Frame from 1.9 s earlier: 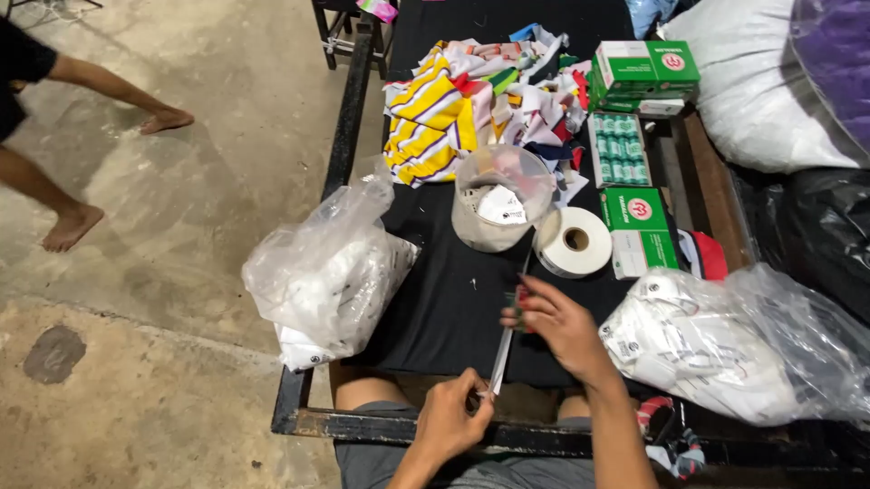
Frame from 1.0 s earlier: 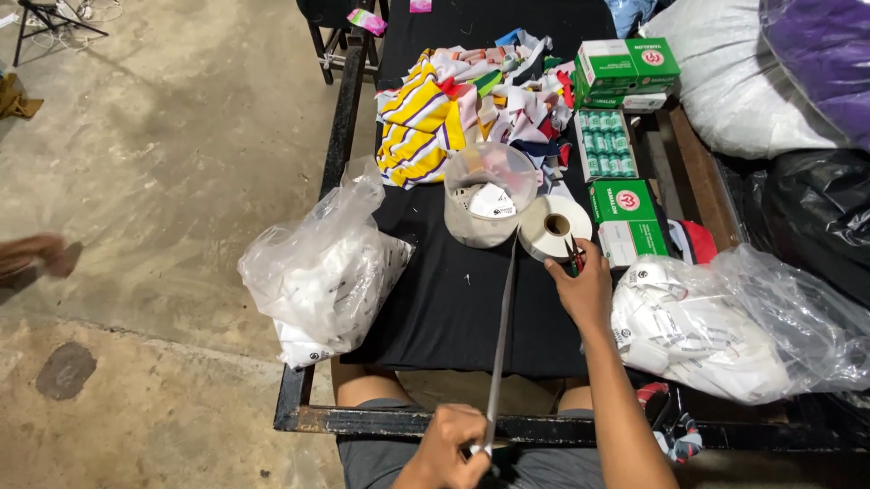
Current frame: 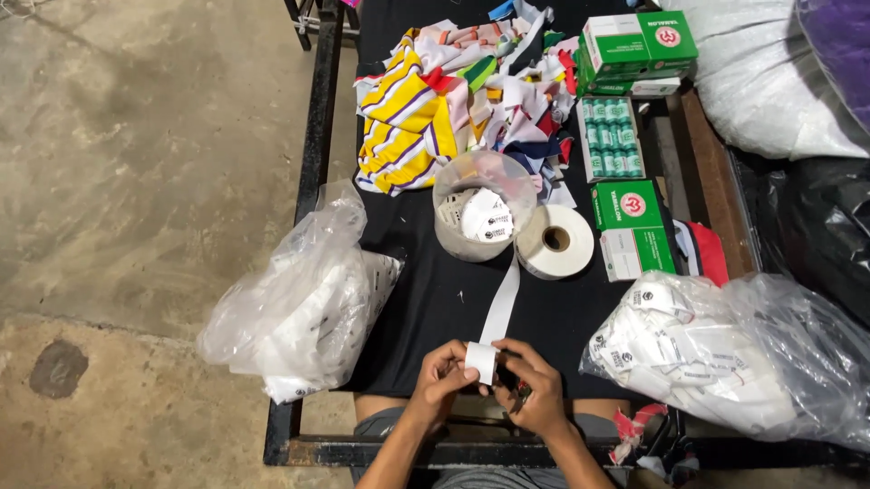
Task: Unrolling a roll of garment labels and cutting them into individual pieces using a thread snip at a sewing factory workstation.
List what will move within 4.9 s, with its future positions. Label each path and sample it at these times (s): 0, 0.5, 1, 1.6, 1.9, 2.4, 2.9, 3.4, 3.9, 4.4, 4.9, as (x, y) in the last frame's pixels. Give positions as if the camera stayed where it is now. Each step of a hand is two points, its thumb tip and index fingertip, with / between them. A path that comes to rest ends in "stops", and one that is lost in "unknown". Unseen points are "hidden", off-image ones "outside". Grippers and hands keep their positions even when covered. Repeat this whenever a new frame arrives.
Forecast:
red and green thread snip: (514, 387) (524, 390) (523, 389) (538, 381) (526, 381) (538, 395) (550, 408) (560, 420) (569, 414) stops
white printed label piece: (480, 363) (495, 344) (491, 356) (483, 352) (478, 353) (475, 350) (475, 348) (475, 342) stops
left hand: (478, 372)/(472, 373) (481, 363)/(477, 339) (489, 378)/(493, 364) (487, 376)/(488, 367) (491, 384)/(489, 364) (488, 380)/(490, 361) (484, 377)/(490, 365) (482, 373)/(491, 361) (479, 371)/(489, 353) (475, 374)/(489, 355) (473, 380)/(486, 354)
right hand: (497, 377)/(490, 357) (498, 377)/(490, 375) (495, 380)/(495, 386) (524, 356)/(505, 368) (508, 367)/(501, 376) (509, 380)/(493, 364) (540, 395)/(533, 388) (556, 414)/(552, 405) (563, 406)/(566, 417) (564, 405)/(573, 428) (569, 405)/(571, 421)

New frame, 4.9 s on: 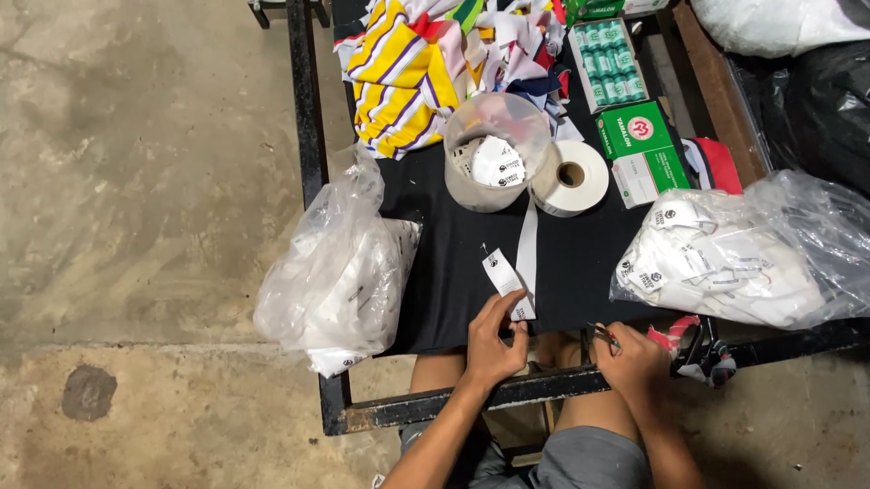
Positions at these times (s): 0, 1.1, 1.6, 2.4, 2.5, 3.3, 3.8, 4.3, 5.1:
red and green thread snip: (608, 341) (604, 343) (604, 346) (600, 337) (588, 324) (568, 308) (558, 307) (554, 304) (551, 297)
right hand: (607, 330)/(611, 344) (601, 333)/(609, 346) (598, 335)/(612, 352) (579, 333)/(575, 322) (572, 325)/(558, 309) (547, 312)/(535, 303) (537, 313)/(524, 304) (534, 312)/(525, 307) (528, 305)/(521, 308)

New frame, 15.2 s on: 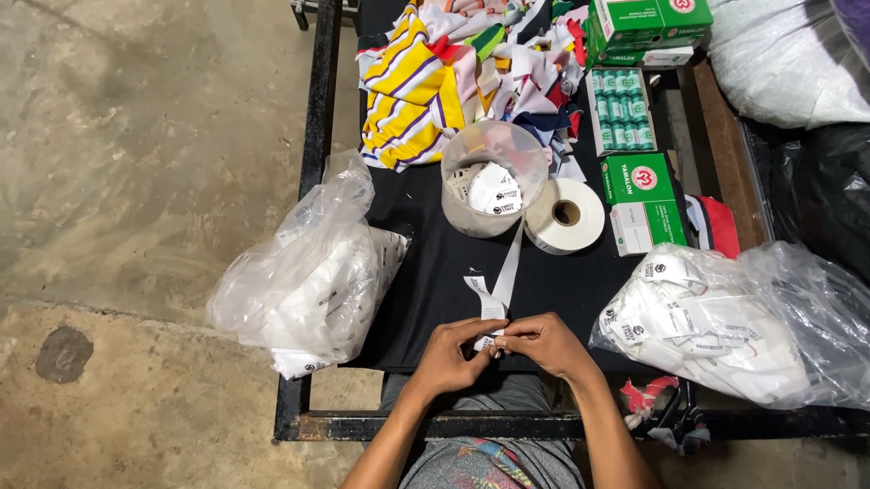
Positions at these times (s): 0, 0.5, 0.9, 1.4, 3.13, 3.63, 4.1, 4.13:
red and green thread snip: (525, 334) (525, 334) (524, 335) (526, 337) (550, 329) stops
right hand: (496, 342)/(492, 344) (494, 343)/(493, 347) (494, 344)/(494, 350) (493, 343)/(495, 352) (507, 376)/(490, 371) unknown

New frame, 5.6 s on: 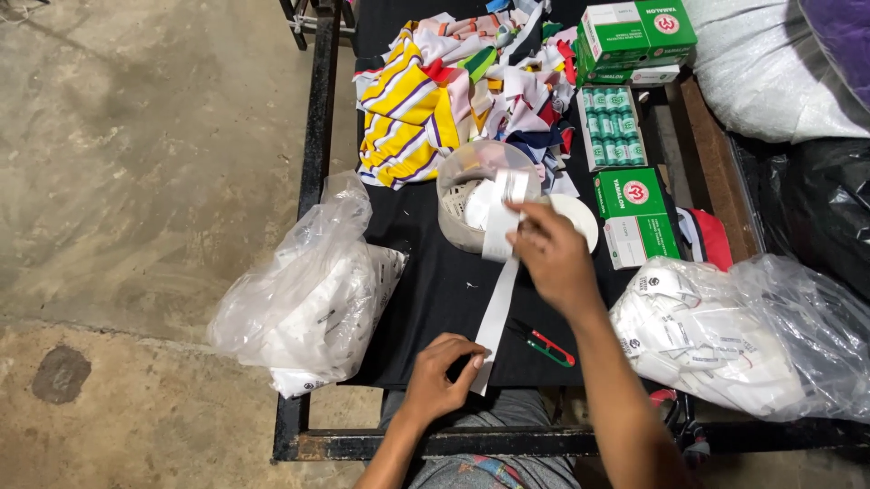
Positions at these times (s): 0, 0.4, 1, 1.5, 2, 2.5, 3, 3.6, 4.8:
white printed label piece: (506, 215) (482, 191) (480, 202) (493, 200) stops
left hand: (482, 356)/(487, 352) (485, 354)/(489, 353) (483, 354)/(487, 353) (466, 350)/(480, 348) (464, 358)/(478, 349) (469, 368)/(482, 353) (468, 369)/(481, 351) (481, 360)/(492, 346) (473, 377)/(474, 373)
right hand: (511, 235)/(508, 206) (494, 204)/(477, 175) (499, 199)/(468, 189) (496, 335)/(488, 322) (499, 346)/(490, 337) (516, 330)/(507, 324) (541, 264)/(556, 228) (526, 281)/(511, 250) (497, 357)/(484, 332)

